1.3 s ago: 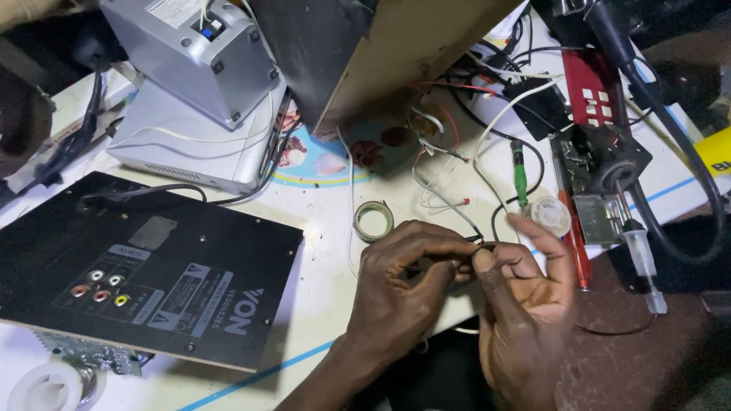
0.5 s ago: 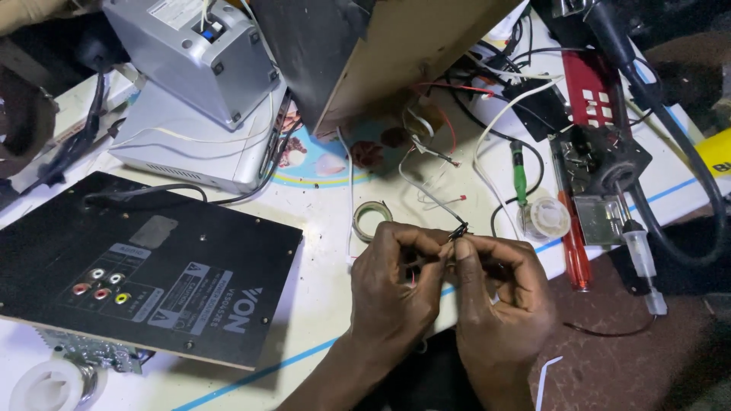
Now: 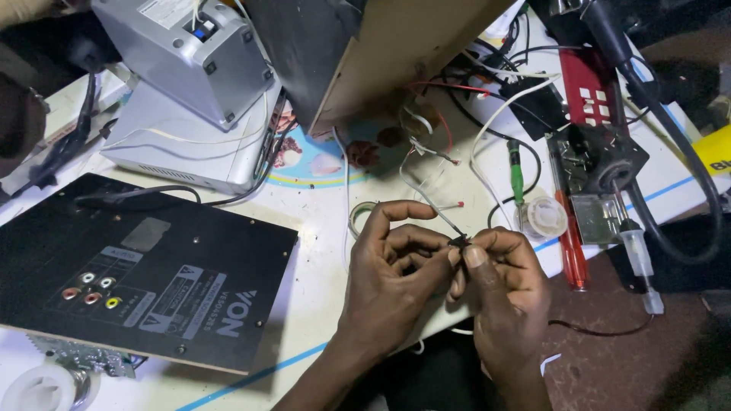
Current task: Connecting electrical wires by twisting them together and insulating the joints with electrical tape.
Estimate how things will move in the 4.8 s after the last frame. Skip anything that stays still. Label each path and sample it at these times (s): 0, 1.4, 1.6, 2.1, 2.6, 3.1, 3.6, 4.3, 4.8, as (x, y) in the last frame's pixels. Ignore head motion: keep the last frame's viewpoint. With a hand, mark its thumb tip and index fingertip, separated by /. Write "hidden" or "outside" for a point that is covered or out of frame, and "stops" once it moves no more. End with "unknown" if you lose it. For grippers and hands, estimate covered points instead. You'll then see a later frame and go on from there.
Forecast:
grey cable with spliced red and white leads: (460, 241) (458, 233) (458, 235) (460, 234) (455, 232) (456, 235) (453, 238) (437, 235) (452, 238)
left hand: (455, 252)/(431, 217) (454, 246)/(457, 238) (459, 249)/(453, 242) (457, 252)/(458, 241) (453, 250)/(455, 239) (452, 249)/(452, 248) (452, 248)/(449, 246) (433, 237)/(434, 236) (447, 250)/(448, 240)
right hand: (473, 252)/(471, 252) (465, 248)/(466, 241) (466, 251)/(464, 242) (472, 253)/(471, 248) (460, 250)/(460, 244) (461, 248)/(472, 247) (459, 250)/(464, 247) (450, 250)/(460, 242) (465, 246)/(467, 251)

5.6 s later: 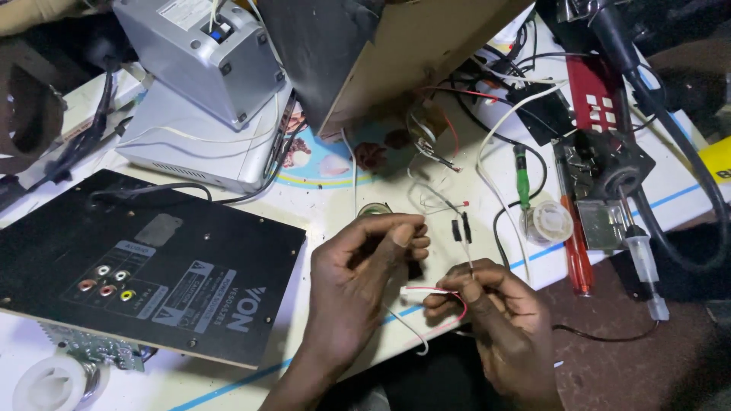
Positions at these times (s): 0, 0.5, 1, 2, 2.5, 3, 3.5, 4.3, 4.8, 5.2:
grey cable with spliced red and white leads: (463, 228) (469, 231) (460, 240) (416, 255) (406, 253) (412, 262) (447, 244) stops
crumpled scrap of old black tape: (431, 257) (413, 263) stops
grey speaker cable with thin leads: (434, 156) (434, 156) (434, 156) (434, 156) (434, 156) (434, 156) (429, 178) (407, 172) (407, 171) (424, 164)
thin white wire with red LED: (448, 208) (448, 208) (448, 208) (448, 208) (448, 208) hidden hidden (449, 178) (454, 195) (461, 204)
left hand: (407, 234)/(419, 224) (392, 300)/(396, 285) (381, 302)/(386, 290) (396, 257)/(391, 261) (395, 254)/(384, 269) (399, 265)/(393, 275) (400, 260)/(405, 249) (404, 189)/(408, 196) (398, 193)/(404, 198) (364, 237)/(377, 218)
right hand: (468, 287)/(453, 284) (455, 284)/(447, 267) (491, 255)/(468, 234) (429, 253)/(418, 255) (409, 254)/(413, 263) (440, 192)/(450, 170) (434, 208)/(441, 196) (445, 185)/(456, 163) (451, 201)/(458, 192) (481, 246)/(488, 237)

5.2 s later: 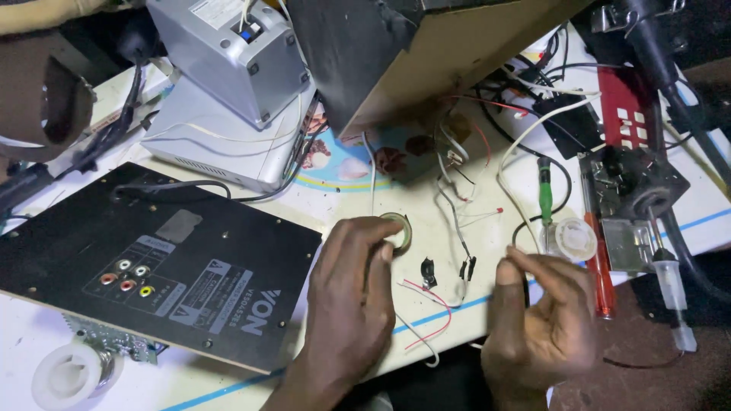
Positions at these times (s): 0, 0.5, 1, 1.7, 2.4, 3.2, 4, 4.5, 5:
roll of black electrical tape: (394, 233) (422, 274) (542, 313) (680, 255) (566, 254) (429, 252) hidden hidden hidden
grey speaker cable with thin leads: (445, 174) (445, 174) (445, 174) (445, 174) (445, 174) (445, 174) (484, 175) (488, 181) (491, 181)
short strip of black tape: hidden hidden hidden (726, 252) (686, 229) (570, 227) (519, 194) (511, 183) (516, 181)
left hand: (385, 246)/(398, 227) (398, 293)/(415, 284) (548, 347)/(545, 328) (718, 253)/(681, 265) (681, 225)/(638, 239) (459, 257)/(446, 231) (506, 162)/(500, 163) (509, 164)/(502, 158) (517, 166)/(510, 160)
right hand: (504, 262)/(513, 253) (469, 285)/(461, 249) (579, 318)/(583, 312) outside (676, 227)/(685, 218) (568, 236)/(589, 223) (494, 198)/(527, 189) (515, 191)/(519, 185) (513, 184)/(519, 180)

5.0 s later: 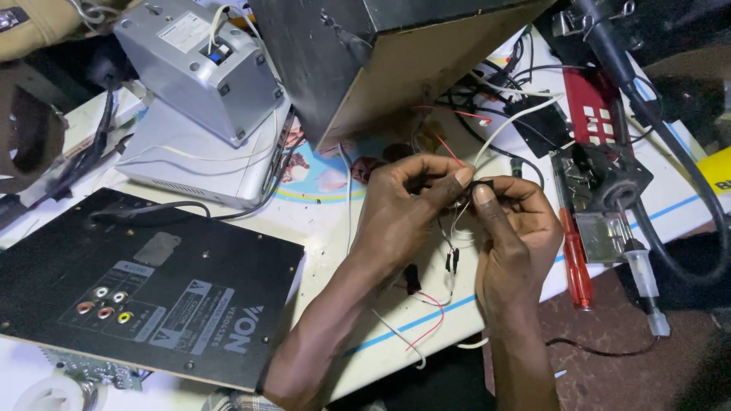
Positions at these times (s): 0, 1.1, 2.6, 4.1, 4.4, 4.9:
short strip of black tape: (480, 186) (477, 191) (482, 180) (475, 195) (474, 198) (471, 202)
left hand: (478, 173)/(473, 166) (483, 175)/(475, 163) (477, 172)/(486, 174) (467, 186)/(474, 173) (471, 191)/(473, 197) (466, 193)/(470, 198)
right hand: (477, 190)/(484, 185) (486, 177)/(488, 180) (485, 186)/(495, 181) (484, 189)/(481, 190) (482, 195)/(484, 191) (477, 197)/(480, 191)

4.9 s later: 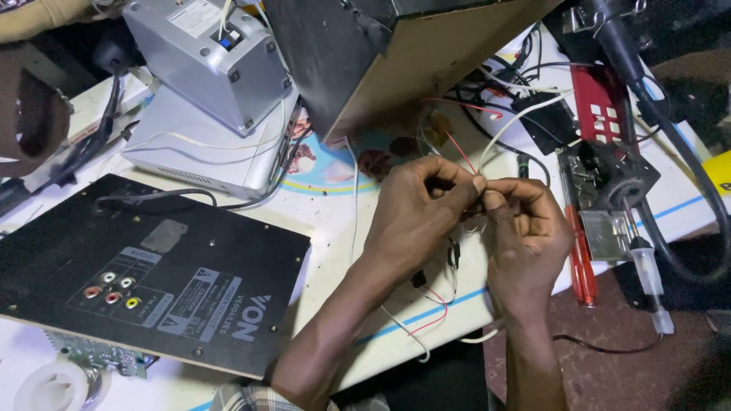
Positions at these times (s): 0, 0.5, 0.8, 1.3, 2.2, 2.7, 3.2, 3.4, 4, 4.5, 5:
roll of black electrical tape: hidden hidden hidden (402, 244) (524, 259) (582, 273) (676, 292) (655, 251) (625, 214) (654, 234) (437, 231)
grey speaker cable with thin leads: (476, 185) (471, 183) (473, 184) (455, 171) stops
short strip of black tape: (482, 196) (477, 192) (478, 193) (475, 184) (467, 177) stops
short strip of black tape: hidden hidden hidden hidden hidden hidden hidden (710, 275) (654, 216) (689, 219) (646, 242)
left hand: (480, 186)/(482, 191) (470, 179)/(473, 190) (470, 182)/(474, 192) (415, 260)/(404, 248) (524, 284)/(537, 274) (602, 293)/(586, 279) (728, 322)/(712, 301) (722, 278)/(672, 268) (653, 218)/(617, 231) (680, 256)/(648, 244) (454, 247)/(443, 228)
right hand: (489, 190)/(492, 184) (484, 192)/(490, 184) (481, 197)/(496, 183) (476, 190)/(491, 190) (557, 271)/(562, 268) (624, 305)/(628, 298) (714, 306)/outside (723, 281)/outside (652, 214)/(666, 212) (697, 230)/(721, 221) (637, 250)/(674, 251)

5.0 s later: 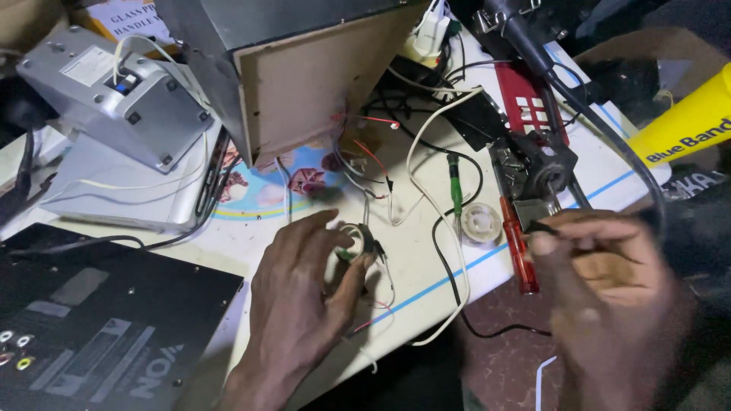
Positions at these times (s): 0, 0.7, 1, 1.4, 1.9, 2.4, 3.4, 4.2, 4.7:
grey speaker cable with thin leads: (365, 183) (378, 181) (384, 187) (391, 184) (373, 194) (371, 199) (376, 203) (372, 204) (369, 206)
short strip of black tape: (541, 228) (408, 186) (419, 187) (418, 197) (417, 175) (379, 197) (379, 206) (371, 208) (364, 207)
left hand: (359, 258)/(350, 240) (370, 179)/(375, 175) (376, 186)/(380, 190) (378, 179)/(383, 184) (357, 192)/(368, 186) (347, 200)/(359, 195) (357, 194)/(365, 200) (351, 190)/(361, 193) (347, 206)/(361, 204)
right hand: (536, 237)/(566, 234) (387, 190)/(421, 182) (388, 187)/(439, 179) (403, 188)/(428, 191) (408, 190)/(433, 172) (381, 206)/(391, 197) (382, 215)/(395, 199) (381, 215)/(385, 206) (375, 211)/(378, 200)

